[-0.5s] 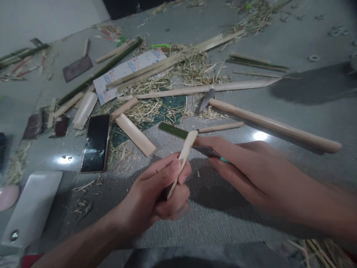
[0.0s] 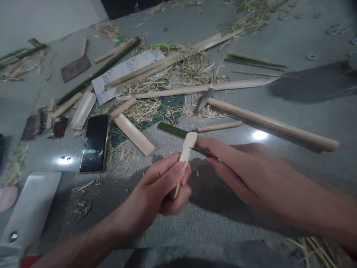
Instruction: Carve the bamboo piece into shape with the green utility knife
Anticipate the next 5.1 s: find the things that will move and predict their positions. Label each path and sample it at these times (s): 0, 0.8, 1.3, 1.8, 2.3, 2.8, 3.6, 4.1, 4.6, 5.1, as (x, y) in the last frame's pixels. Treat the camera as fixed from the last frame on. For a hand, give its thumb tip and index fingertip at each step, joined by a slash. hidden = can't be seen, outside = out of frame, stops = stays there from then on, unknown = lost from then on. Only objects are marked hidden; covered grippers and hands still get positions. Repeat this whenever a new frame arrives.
small pale carved bamboo piece: (184, 160) (182, 160) (184, 161) (183, 161) (192, 169) (192, 167) (187, 155) (173, 143) (183, 147) (158, 95)
green and black utility knife: (216, 158) (230, 153) (220, 160) (238, 143) (227, 147) (226, 148) (243, 150) (252, 140) (238, 148) (238, 153)
left hand: (188, 161)/(179, 186) (177, 160)/(183, 186) (182, 160)/(183, 185) (183, 165)/(186, 182) (194, 173)/(193, 190) (197, 171)/(195, 186) (174, 162)/(171, 153) (160, 150)/(157, 145) (166, 146)/(168, 148) (147, 86)/(147, 85)
right hand: (208, 162)/(191, 158) (211, 160)/(189, 153) (208, 166)/(201, 171) (215, 145)/(208, 141) (202, 157)/(204, 147) (203, 157)/(204, 149) (207, 140)/(213, 139) (223, 115)/(218, 119) (205, 134)/(205, 133) (207, 132)/(204, 132)

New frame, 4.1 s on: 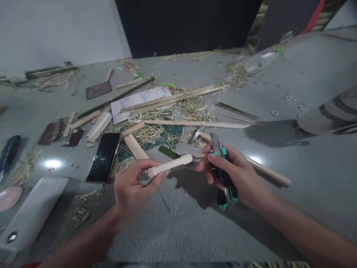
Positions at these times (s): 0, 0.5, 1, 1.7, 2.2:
small pale carved bamboo piece: (170, 165) (177, 170) (163, 125) (161, 127) (161, 127)
green and black utility knife: (223, 173) (215, 177) (215, 180) (212, 179) (208, 169)
left hand: (159, 170)/(159, 167) (165, 169)/(166, 170) (156, 119)/(156, 117) (113, 165)/(105, 154) (87, 165)/(89, 157)
right hand: (205, 153)/(204, 153) (193, 164)/(194, 161) (195, 163)/(194, 160) (192, 162)/(192, 163) (189, 162)/(191, 156)

